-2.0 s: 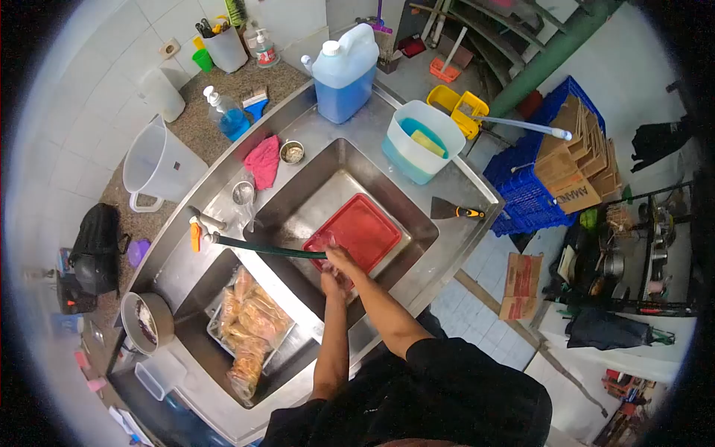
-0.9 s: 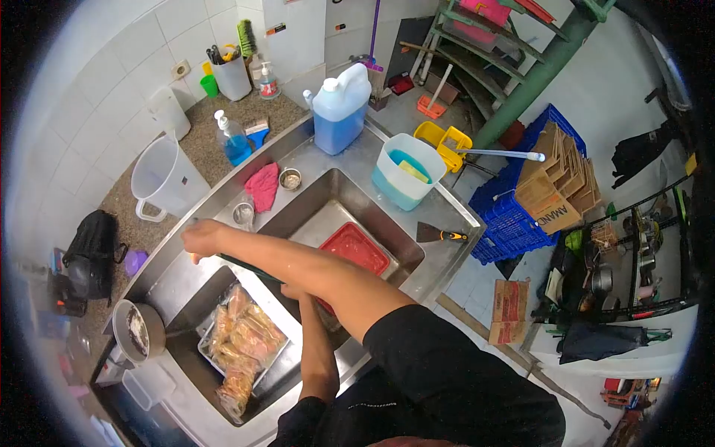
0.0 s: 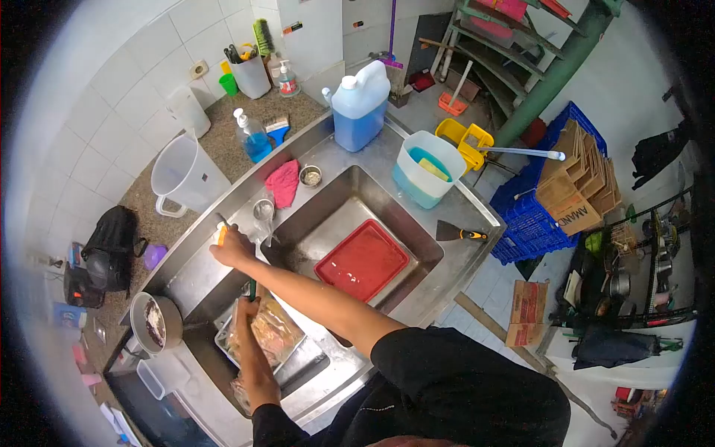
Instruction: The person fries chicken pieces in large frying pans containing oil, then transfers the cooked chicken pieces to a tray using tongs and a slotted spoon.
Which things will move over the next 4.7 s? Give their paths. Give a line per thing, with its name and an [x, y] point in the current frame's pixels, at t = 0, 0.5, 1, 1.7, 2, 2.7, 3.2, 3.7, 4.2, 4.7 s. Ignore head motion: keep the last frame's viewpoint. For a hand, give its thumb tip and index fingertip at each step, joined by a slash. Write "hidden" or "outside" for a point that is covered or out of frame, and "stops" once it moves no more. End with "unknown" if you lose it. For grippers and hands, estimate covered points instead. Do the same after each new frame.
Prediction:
left hand: [259, 299]/[254, 303] [286, 331]/[280, 330] [478, 329]/[479, 329] [519, 350]/[515, 349] [579, 351]/[575, 350] [588, 384]/[585, 382] [606, 395]/[603, 394] [616, 392]/[614, 391] [622, 399]/[620, 399] [642, 372]/[641, 372]
right hand: [216, 251]/[232, 231] [331, 293]/[323, 277] [531, 389]/[529, 389] [552, 416]/[549, 416] [524, 442]/[521, 441] [571, 438]/[569, 439] [587, 438]/[585, 436] [597, 437]/[595, 437] [619, 416]/[618, 417] [623, 411]/[621, 411]

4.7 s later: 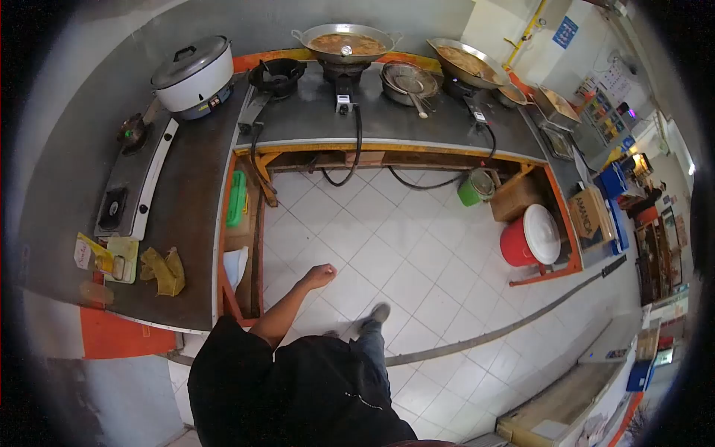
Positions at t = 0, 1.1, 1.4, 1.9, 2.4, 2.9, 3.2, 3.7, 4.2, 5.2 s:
small mesh skimmer tongs: [409, 83] [409, 83] [409, 83] [409, 83] [409, 83] [409, 83] [416, 79] [384, 24] [378, 54] [336, 46]
left hand: [332, 276]/[333, 275] [352, 108]/[349, 112] [350, 110]/[344, 117] [350, 109]/[344, 114] [368, 136]/[361, 133] [424, 223]/[418, 223] [408, 246]/[406, 247] [362, 188]/[360, 189] [351, 214]/[351, 217] [383, 218]/[382, 221]
right hand: [381, 395]/[380, 395] [469, 248]/[464, 252] [465, 230]/[462, 235] [472, 226]/[469, 229] [473, 175]/[470, 178] [433, 93]/[428, 99] [441, 96]/[444, 99] [419, 38]/[421, 39] [404, 43]/[408, 42] [374, 43]/[377, 41]

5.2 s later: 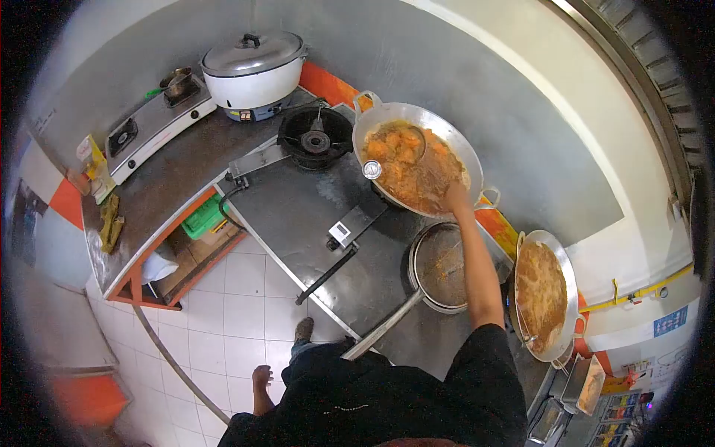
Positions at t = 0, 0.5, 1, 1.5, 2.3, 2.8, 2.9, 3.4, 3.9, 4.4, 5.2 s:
small mesh skimmer tongs: [409, 150] [445, 135] [457, 169] [422, 184] [440, 153] [448, 140] [454, 153] [574, 270] [553, 339] [555, 319] [546, 311]
left hand: [268, 367]/[269, 366] [266, 350]/[268, 349] [257, 355]/[258, 356] [268, 364]/[270, 365] [251, 366]/[253, 363] [238, 332]/[241, 330] [238, 332]/[241, 329] [248, 316]/[251, 316] [294, 349]/[297, 342] [334, 364]/[333, 359] [323, 366]/[322, 363]
right hand: [439, 192]/[448, 189] [485, 198]/[486, 191] [481, 209]/[486, 208] [439, 201]/[445, 205] [480, 201]/[481, 197] [467, 214]/[470, 212] [472, 221]/[476, 222] [564, 327]/[567, 327] [559, 358]/[561, 353] [554, 339]/[553, 333] [559, 351]/[559, 344]

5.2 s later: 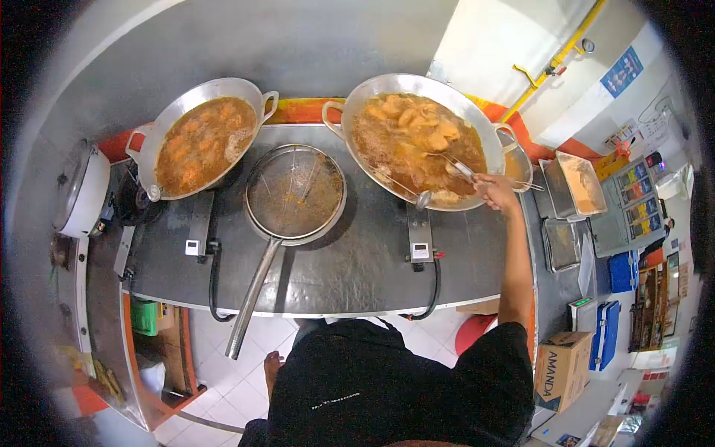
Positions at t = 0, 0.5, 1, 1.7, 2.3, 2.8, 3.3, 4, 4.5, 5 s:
small mesh skimmer tongs: [438, 151] [437, 143] [441, 137] [451, 183] [424, 158] [435, 148] [425, 138] [445, 124] [482, 117] [455, 157]
left hand: [278, 356]/[279, 353] [268, 342]/[270, 340] [275, 349]/[271, 345] [276, 343]/[275, 341] [266, 346]/[266, 344] [272, 361]/[271, 361] [258, 343]/[260, 342] [266, 351]/[266, 349] [267, 340]/[269, 339] [283, 355]/[283, 350]
right hand: [479, 187]/[475, 178] [476, 169]/[479, 164] [490, 192]/[485, 180] [491, 211]/[486, 203] [444, 180]/[442, 172] [473, 191]/[473, 179] [470, 181]/[468, 180] [498, 210]/[491, 187] [522, 173]/[519, 160] [483, 175]/[476, 164]

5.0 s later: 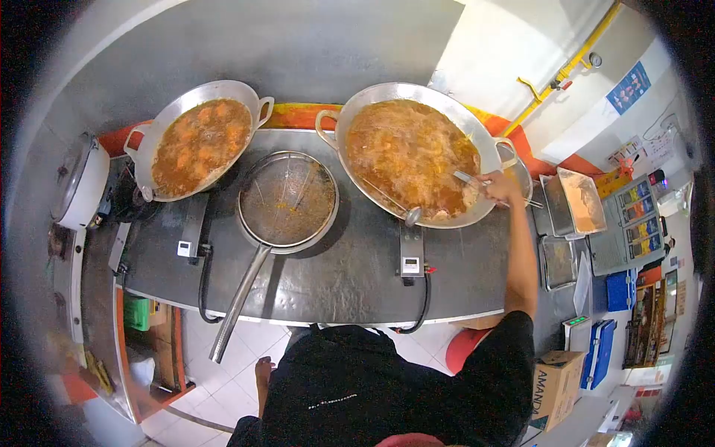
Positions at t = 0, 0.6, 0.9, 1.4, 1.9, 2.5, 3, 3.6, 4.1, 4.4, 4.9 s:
small mesh skimmer tongs: [451, 171] [431, 155] [440, 147] [467, 130] [275, 198] [298, 212] stops
left hand: [269, 360]/[270, 355] [269, 353]/[268, 351] [269, 364]/[270, 363] [251, 351]/[251, 348] [240, 349]/[240, 345] [264, 372]/[260, 368] [352, 344]/[353, 342] [380, 347]/[380, 348] [422, 355]/[419, 356] [433, 366]/[429, 364] [431, 363]/[426, 364]
right hand: [478, 192]/[472, 180] [466, 190]/[464, 180] [473, 192]/[472, 182] [483, 209]/[489, 192] [304, 294]/[310, 279] [376, 304]/[372, 302] [436, 365]/[433, 365] [489, 371]/[486, 369] [564, 287]/[564, 289] stops

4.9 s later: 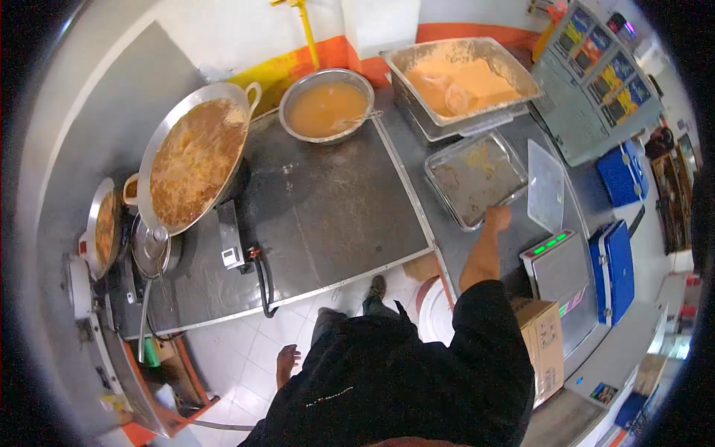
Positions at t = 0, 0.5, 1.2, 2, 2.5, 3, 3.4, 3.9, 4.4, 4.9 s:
steel tray with yellow crumbs: [476, 178] [480, 176] [451, 203] [329, 229] stops
clear plastic lid: [545, 186] [545, 186] [545, 186] [545, 186] [546, 182] [564, 155] [550, 88] [478, 70] [403, 168] [403, 168]
left hand: [293, 347]/[296, 347] [293, 360]/[297, 359] [300, 352]/[300, 347] [293, 337]/[294, 334] [322, 308]/[325, 308] [343, 321]/[340, 321] [341, 327]/[341, 327] [348, 355]/[346, 353] outside unknown
right hand: [493, 206]/[498, 210] [493, 200]/[494, 207] [469, 240]/[474, 241] [443, 225]/[444, 223] [537, 215]/[535, 216] [555, 193]/[554, 193] [550, 141]/[548, 141] [499, 113]/[496, 115] [587, 250]/[597, 202] unknown

